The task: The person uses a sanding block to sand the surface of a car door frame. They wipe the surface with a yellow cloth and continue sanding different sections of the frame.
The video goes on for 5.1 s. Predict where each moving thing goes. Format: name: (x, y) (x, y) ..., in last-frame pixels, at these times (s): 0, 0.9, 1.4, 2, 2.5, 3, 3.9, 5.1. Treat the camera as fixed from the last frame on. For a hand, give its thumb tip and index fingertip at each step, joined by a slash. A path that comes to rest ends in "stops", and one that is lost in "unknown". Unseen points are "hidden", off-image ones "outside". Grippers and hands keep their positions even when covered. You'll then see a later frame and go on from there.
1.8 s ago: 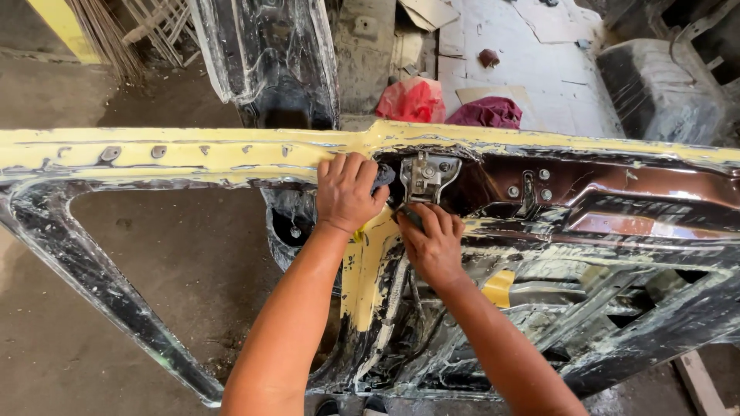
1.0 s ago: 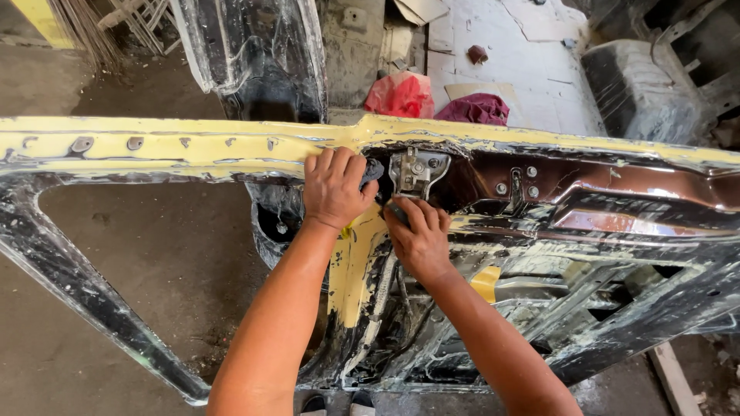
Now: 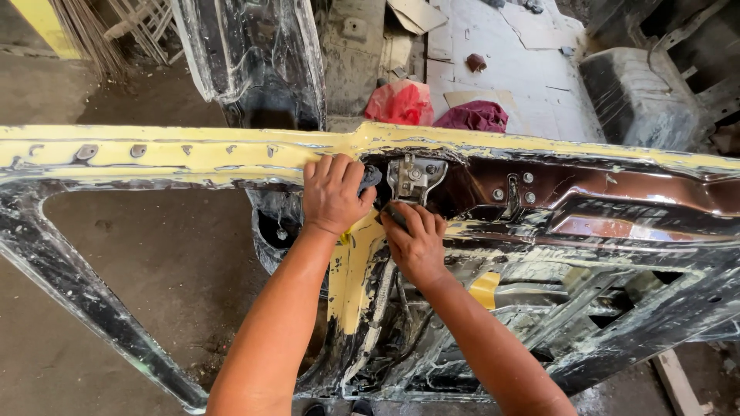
small dark sanding block: (394, 215) (393, 213) (397, 215) (394, 216) (392, 217) (396, 218) (431, 224) (395, 214)
right hand: (390, 229)/(384, 214) (386, 227)/(381, 211) (394, 230)/(387, 215) (392, 231)/(383, 214) (389, 227)/(382, 214) (392, 232)/(385, 216) (425, 233)/(423, 222) (403, 235)/(387, 211)

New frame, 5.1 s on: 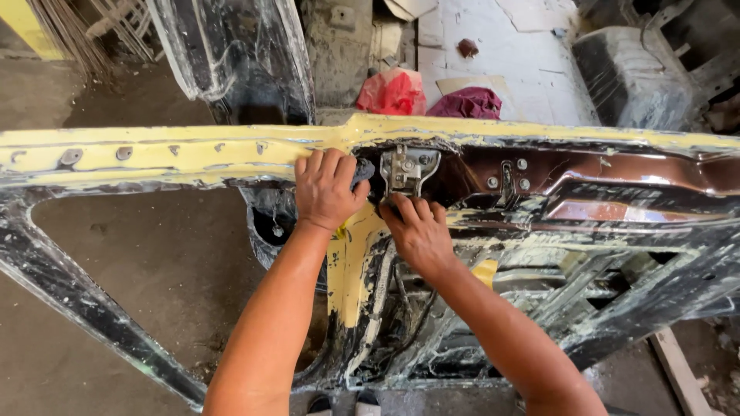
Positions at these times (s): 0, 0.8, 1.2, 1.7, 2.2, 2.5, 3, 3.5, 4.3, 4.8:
small dark sanding block: (391, 207) (389, 206) (382, 208) (371, 210) (357, 226) (401, 214) (377, 219) (380, 214) (467, 219) (457, 220)
right hand: (400, 227)/(383, 204) (384, 220)/(376, 202) (379, 225)/(372, 205) (379, 236)/(360, 218) (355, 264)/(348, 230) (375, 251)/(392, 221) (358, 254)/(377, 226) (351, 247)/(377, 216) (417, 243)/(455, 220) (416, 242)/(454, 219)

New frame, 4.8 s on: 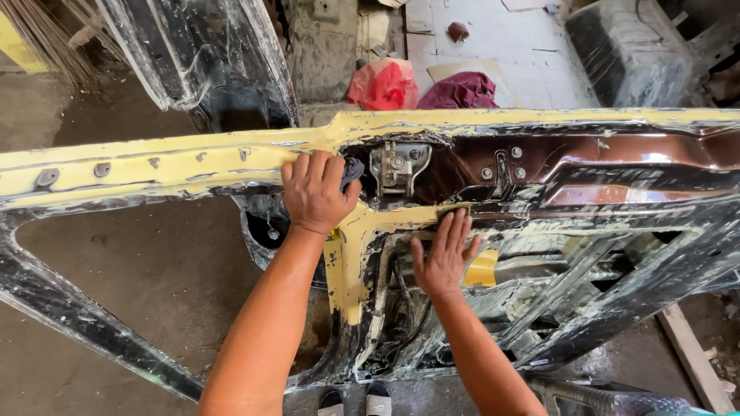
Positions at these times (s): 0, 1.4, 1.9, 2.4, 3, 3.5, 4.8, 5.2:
small dark sanding block: (456, 213) (383, 235) (356, 227) (349, 252) (359, 232) (352, 247) (346, 240) (353, 231)
yellow and grey cloth: (349, 174) (351, 175) (351, 176) (351, 176) (351, 175) (351, 174) (316, 157) (317, 156)
left hand: (349, 177)/(340, 168) (353, 179)/(343, 166) (351, 178)/(341, 166) (353, 179)/(341, 169) (353, 177)/(341, 167) (354, 179)/(342, 167) (321, 154)/(307, 145) (321, 155)/(307, 144)
right hand: (415, 238)/(452, 212) (400, 258)/(381, 237) (359, 250)/(352, 224) (364, 284)/(348, 255) (363, 261)/(358, 232) (369, 283)/(348, 255) (361, 272)/(341, 245) (360, 271)/(349, 234)

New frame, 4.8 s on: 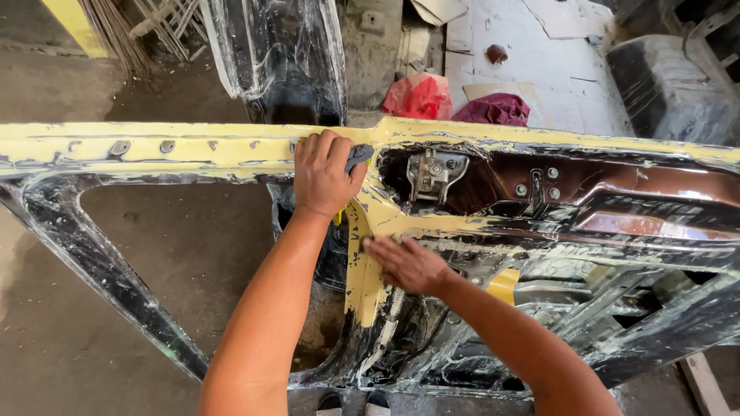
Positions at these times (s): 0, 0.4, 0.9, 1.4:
small dark sanding block: (370, 244) (378, 236) (376, 207) (367, 254)
yellow and grey cloth: (355, 159) (356, 159) (357, 159) (399, 202)
left hand: (359, 158)/(348, 148) (359, 158)/(348, 146) (360, 159)/(349, 149) (397, 208)/(390, 190)
right hand: (381, 277)/(365, 248) (381, 275)/(374, 238) (365, 251)/(373, 211) (388, 278)/(366, 263)

